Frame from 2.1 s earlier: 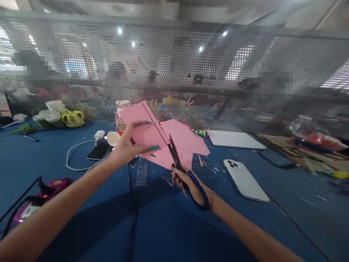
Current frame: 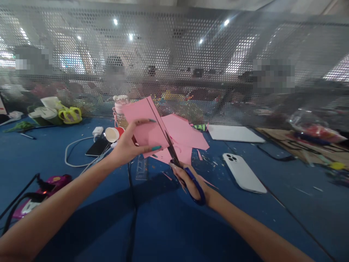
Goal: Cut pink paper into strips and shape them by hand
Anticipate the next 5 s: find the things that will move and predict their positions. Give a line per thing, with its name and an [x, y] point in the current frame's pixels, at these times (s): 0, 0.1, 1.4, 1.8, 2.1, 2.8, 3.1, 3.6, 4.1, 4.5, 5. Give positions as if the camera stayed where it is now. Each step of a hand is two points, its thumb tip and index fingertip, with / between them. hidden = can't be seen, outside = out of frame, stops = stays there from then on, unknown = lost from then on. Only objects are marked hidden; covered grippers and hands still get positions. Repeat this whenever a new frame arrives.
pink paper with black line: [146, 126] [146, 126] [147, 127] [147, 126] [147, 126] [147, 127] [147, 126] [149, 129] [149, 129] [149, 129] [150, 133]

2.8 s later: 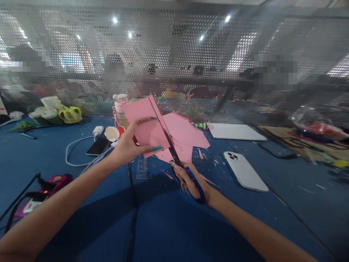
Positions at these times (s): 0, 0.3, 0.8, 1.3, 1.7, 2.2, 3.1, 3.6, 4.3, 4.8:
pink paper with black line: [147, 125] [147, 125] [149, 127] [149, 127] [148, 127] [150, 132] stops
left hand: [158, 148]/[153, 119] [157, 148]/[152, 118] [160, 149]/[155, 121] [159, 149]/[154, 121] [159, 149]/[154, 122] [161, 151]/[155, 124] stops

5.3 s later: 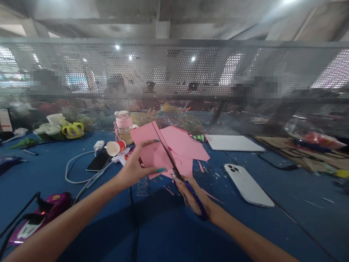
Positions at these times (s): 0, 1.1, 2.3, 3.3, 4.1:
pink paper with black line: [152, 149] [153, 150] [156, 154] [158, 156] [156, 152]
left hand: [163, 168]/[156, 142] [160, 169]/[155, 141] [165, 173]/[159, 142] [167, 175]/[160, 144] [164, 171]/[157, 140]

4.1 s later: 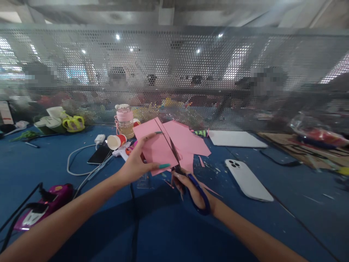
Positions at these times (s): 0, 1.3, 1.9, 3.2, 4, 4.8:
left hand: [164, 164]/[157, 133] [167, 169]/[161, 138] [168, 171]/[160, 140] [168, 171]/[162, 139] [166, 169]/[159, 146] [168, 170]/[160, 148]

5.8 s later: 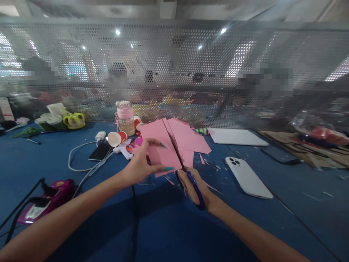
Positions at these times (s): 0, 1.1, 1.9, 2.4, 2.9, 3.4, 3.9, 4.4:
pink paper with black line: [161, 146] [164, 153] [164, 153] [163, 150] [144, 131] [144, 132] [152, 139] [161, 149]
blue-handled scissors: [183, 167] [185, 165] [184, 165] [185, 165] [180, 163] [176, 167] [177, 167] [181, 166]
left hand: [168, 166]/[161, 145] [170, 172]/[164, 150] [169, 172]/[165, 150] [168, 169]/[164, 143] [147, 139]/[141, 125] [149, 145]/[147, 125] [159, 151]/[154, 127] [167, 162]/[162, 131]
right hand: [175, 169]/[180, 179] [175, 170]/[173, 174] [176, 169]/[171, 171] [178, 168]/[176, 177] [175, 165]/[177, 177] [172, 169]/[178, 182] stops

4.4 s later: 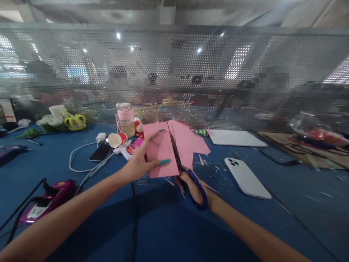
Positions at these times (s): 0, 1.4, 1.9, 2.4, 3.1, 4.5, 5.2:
pink paper with black line: [161, 149] [166, 155] [166, 155] [166, 155] [166, 156] [169, 162] [171, 166]
left hand: [166, 162]/[162, 132] [172, 167]/[164, 136] unknown
right hand: [175, 169]/[177, 180] [174, 171]/[172, 171] [176, 171]/[173, 171] unknown

